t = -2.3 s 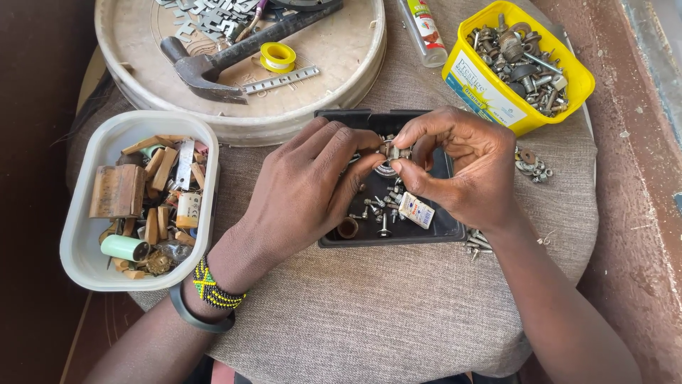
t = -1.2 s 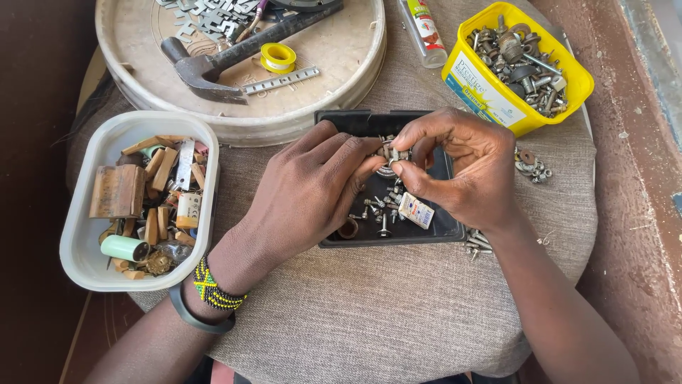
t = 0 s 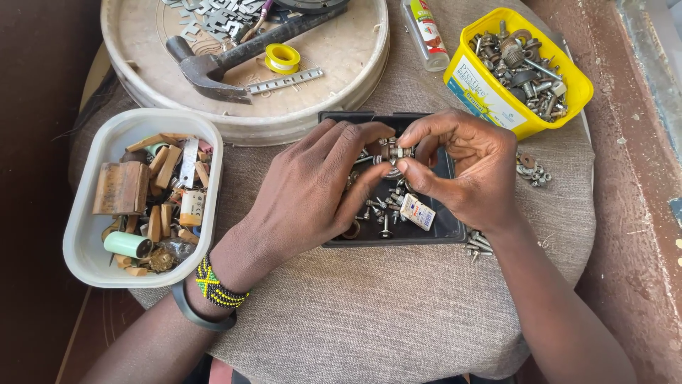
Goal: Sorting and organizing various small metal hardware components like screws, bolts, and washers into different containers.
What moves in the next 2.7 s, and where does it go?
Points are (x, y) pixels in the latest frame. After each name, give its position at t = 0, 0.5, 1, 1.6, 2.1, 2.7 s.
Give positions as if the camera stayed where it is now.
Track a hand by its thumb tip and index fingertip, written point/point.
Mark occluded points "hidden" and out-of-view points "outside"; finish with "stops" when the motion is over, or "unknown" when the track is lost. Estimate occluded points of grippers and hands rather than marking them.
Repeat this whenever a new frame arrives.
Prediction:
left hand: (388, 170)/(383, 135) (391, 172)/(385, 133) (394, 175)/(388, 130) (389, 167)/(385, 142) (388, 166)/(378, 147) (384, 167)/(373, 150)

